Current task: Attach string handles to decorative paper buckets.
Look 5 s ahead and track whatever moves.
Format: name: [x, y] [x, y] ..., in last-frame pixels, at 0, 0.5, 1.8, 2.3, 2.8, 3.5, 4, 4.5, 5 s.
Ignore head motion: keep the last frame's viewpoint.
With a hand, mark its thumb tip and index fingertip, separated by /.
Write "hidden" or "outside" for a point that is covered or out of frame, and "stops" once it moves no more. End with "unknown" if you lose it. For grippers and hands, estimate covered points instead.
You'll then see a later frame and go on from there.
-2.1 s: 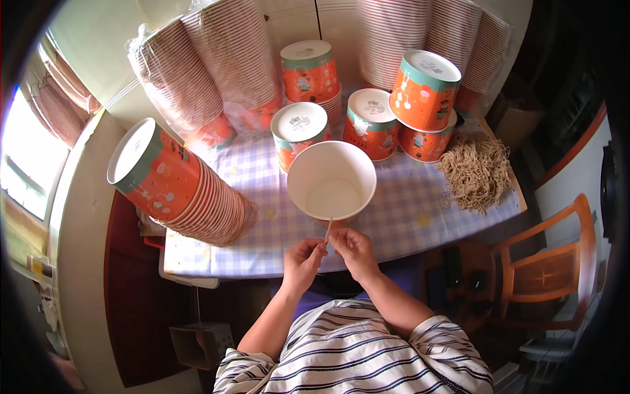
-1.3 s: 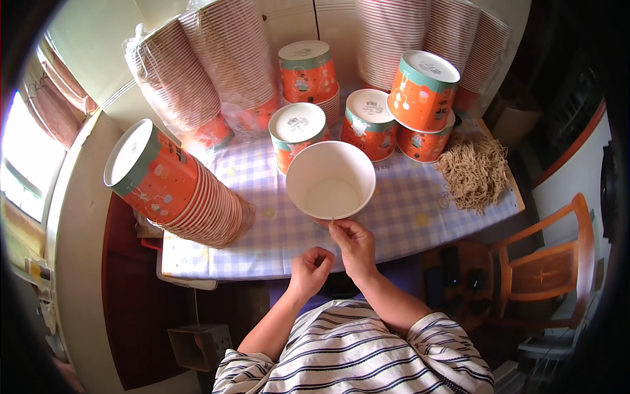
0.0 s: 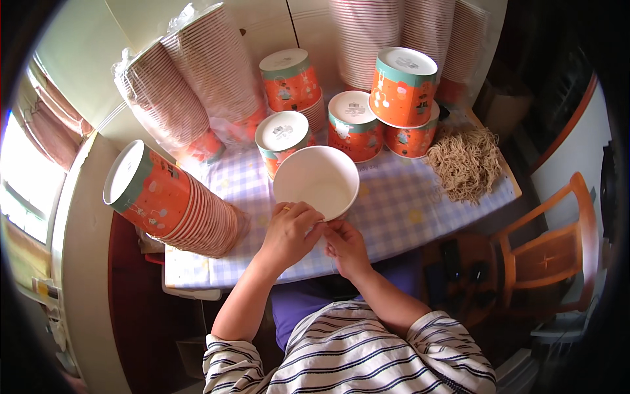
tan string handle: [324, 224] [322, 223] [325, 224] [335, 220] [346, 238] [368, 220] [348, 247] [335, 269] [333, 270]
left hand: [319, 226]/[319, 219] [318, 226]/[320, 219] [323, 228]/[326, 212] [332, 224]/[333, 202] [329, 266]/[334, 250] [300, 276]/[310, 288] [326, 264]/[335, 279] [316, 265]/[333, 277] [323, 272]/[334, 281]
right hand: [328, 229]/[324, 228] [324, 227]/[323, 227] [325, 227]/[321, 230] [332, 226]/[329, 224] [348, 253]/[337, 261] [374, 222]/[370, 223] [328, 277]/[322, 262] [338, 265]/[339, 262] [340, 266]/[340, 264]

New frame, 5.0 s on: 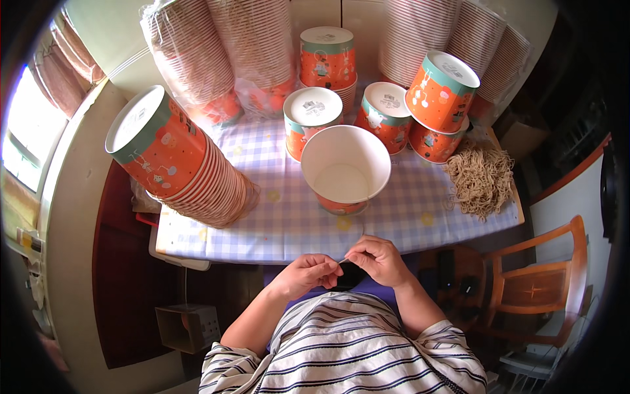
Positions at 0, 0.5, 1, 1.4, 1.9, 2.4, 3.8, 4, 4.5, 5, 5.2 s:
orange and teal paper bucket with white interior: [345, 169] [345, 169] [345, 169] [345, 169] [345, 169] [363, 195] [359, 205] stops
tan string handle: [343, 260] [361, 240] [361, 239] [361, 239] [345, 220] [382, 166] [351, 170] [355, 171] [348, 170] [343, 179] [326, 178]
left hand: [332, 260]/[341, 271] [331, 266]/[332, 278] [333, 265]/[336, 270] [330, 269]/[330, 269] [321, 217]/[316, 207] [320, 185]/[322, 172] [329, 179]/[317, 183] [330, 170]/[314, 183] [328, 174]/[312, 178] [313, 178]/[321, 184] [312, 180]/[320, 182]
right hand: [351, 258]/[351, 254] [337, 270]/[334, 262] [343, 268]/[341, 264] [341, 271]/[340, 265] [360, 228]/[362, 225] [385, 169]/[386, 170] [383, 179]/[384, 179] [383, 177]/[384, 179] [376, 173]/[376, 173] [356, 178]/[356, 173] [337, 182]/[338, 179]

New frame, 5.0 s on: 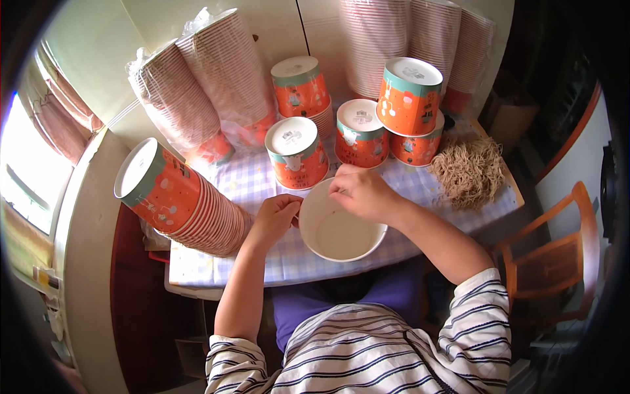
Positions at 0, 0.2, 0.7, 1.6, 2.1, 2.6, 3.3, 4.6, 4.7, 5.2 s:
orange and teal paper bucket with white interior: [342, 221] [341, 222] [343, 222] [345, 221] [354, 227] [344, 206] [339, 206] [343, 209] [343, 209] [338, 205]
tan string handle: [325, 198] [310, 200] [306, 201] [303, 202] [312, 237] [323, 245] [308, 240] [311, 244] [309, 245] [322, 249]
left hand: [298, 202]/[307, 206] [298, 203]/[307, 204] [301, 204]/[307, 201] [304, 205]/[309, 202] [302, 230]/[309, 232] [309, 254]/[315, 255] [302, 241]/[309, 240] [311, 255]/[311, 250] [311, 256]/[309, 252] [318, 260]/[315, 255]
right hand: [335, 196]/[335, 191] [320, 202]/[322, 198] [317, 201]/[318, 200] [315, 202]/[319, 200] [314, 260]/[326, 237] [358, 245]/[349, 235] [316, 239]/[309, 236] [326, 248]/[325, 244] [327, 255]/[327, 250] [335, 258]/[334, 251]

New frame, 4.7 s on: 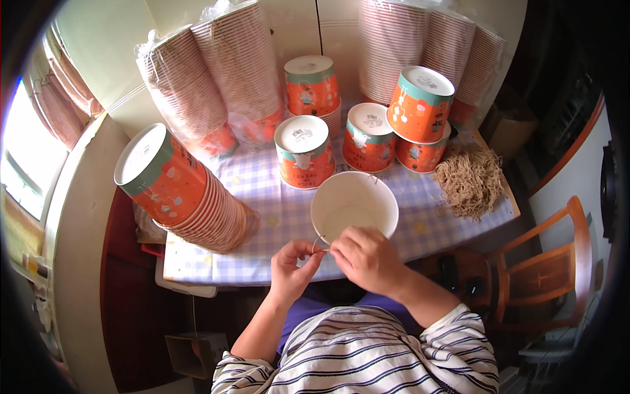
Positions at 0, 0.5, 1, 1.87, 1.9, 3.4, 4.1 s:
orange and teal paper bucket with white interior: [354, 210] [348, 205] [328, 205] stops
tan string handle: [319, 244] [331, 249] [314, 220] [327, 247] [327, 249] [321, 229] [321, 226]

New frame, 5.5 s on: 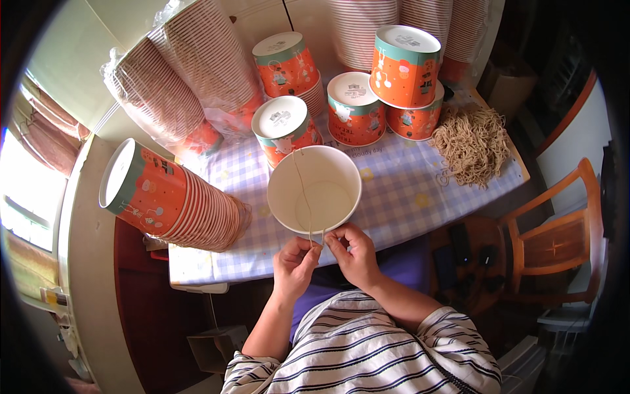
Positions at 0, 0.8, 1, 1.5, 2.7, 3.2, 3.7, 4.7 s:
tan string handle: [310, 214] [307, 223] [306, 222] [305, 222] [304, 221] [300, 192] [295, 196] [302, 190]
left hand: [315, 246]/[318, 249] [315, 253]/[317, 255] [312, 254]/[316, 257] [309, 255]/[308, 246] [325, 259]/[327, 253] [322, 234]/[324, 220] [316, 233]/[321, 224] [327, 236]/[335, 216]
right hand: [327, 239]/[330, 235] [324, 249]/[320, 246] [330, 242]/[327, 237] [330, 233]/[328, 230] [328, 231]/[325, 232] [332, 234]/[329, 234] [327, 237]/[323, 239] [327, 235]/[324, 234]

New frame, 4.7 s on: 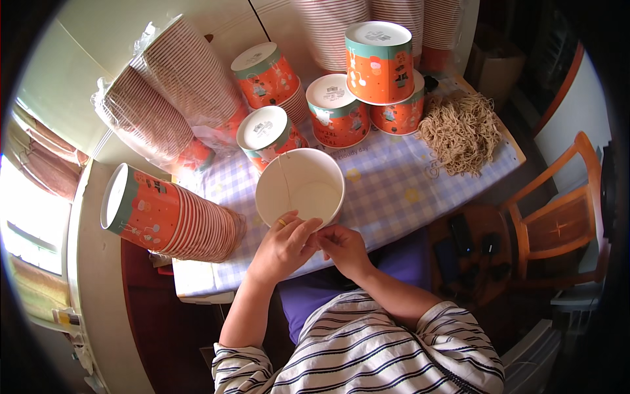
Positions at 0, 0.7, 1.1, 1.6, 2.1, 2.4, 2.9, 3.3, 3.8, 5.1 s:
orange and teal paper bucket with white interior: [300, 191] [301, 191] [305, 190] [301, 195] [302, 191] [301, 191] [304, 191] [303, 191] [303, 190] [300, 215]
tan string handle: [288, 197] [289, 203] [294, 192] [287, 189] [319, 229] [322, 232] [318, 232] [318, 233] [320, 231] [304, 212]
left hand: [316, 239]/[320, 219] [286, 237]/[290, 212] [286, 232]/[287, 216] [295, 233]/[295, 225] [313, 233]/[313, 223] [315, 234]/[313, 224] [312, 236]/[314, 227] [313, 234]/[317, 220] [317, 235]/[319, 221] [256, 221]/[259, 193]
right hand: [318, 238]/[316, 238] [338, 234]/[339, 227] [311, 207]/[306, 205] [378, 190]/[372, 184] [328, 233]/[330, 224] [322, 238]/[324, 233] [323, 235]/[325, 232] [322, 236]/[323, 232] [322, 235]/[322, 230] [345, 228]/[344, 210]

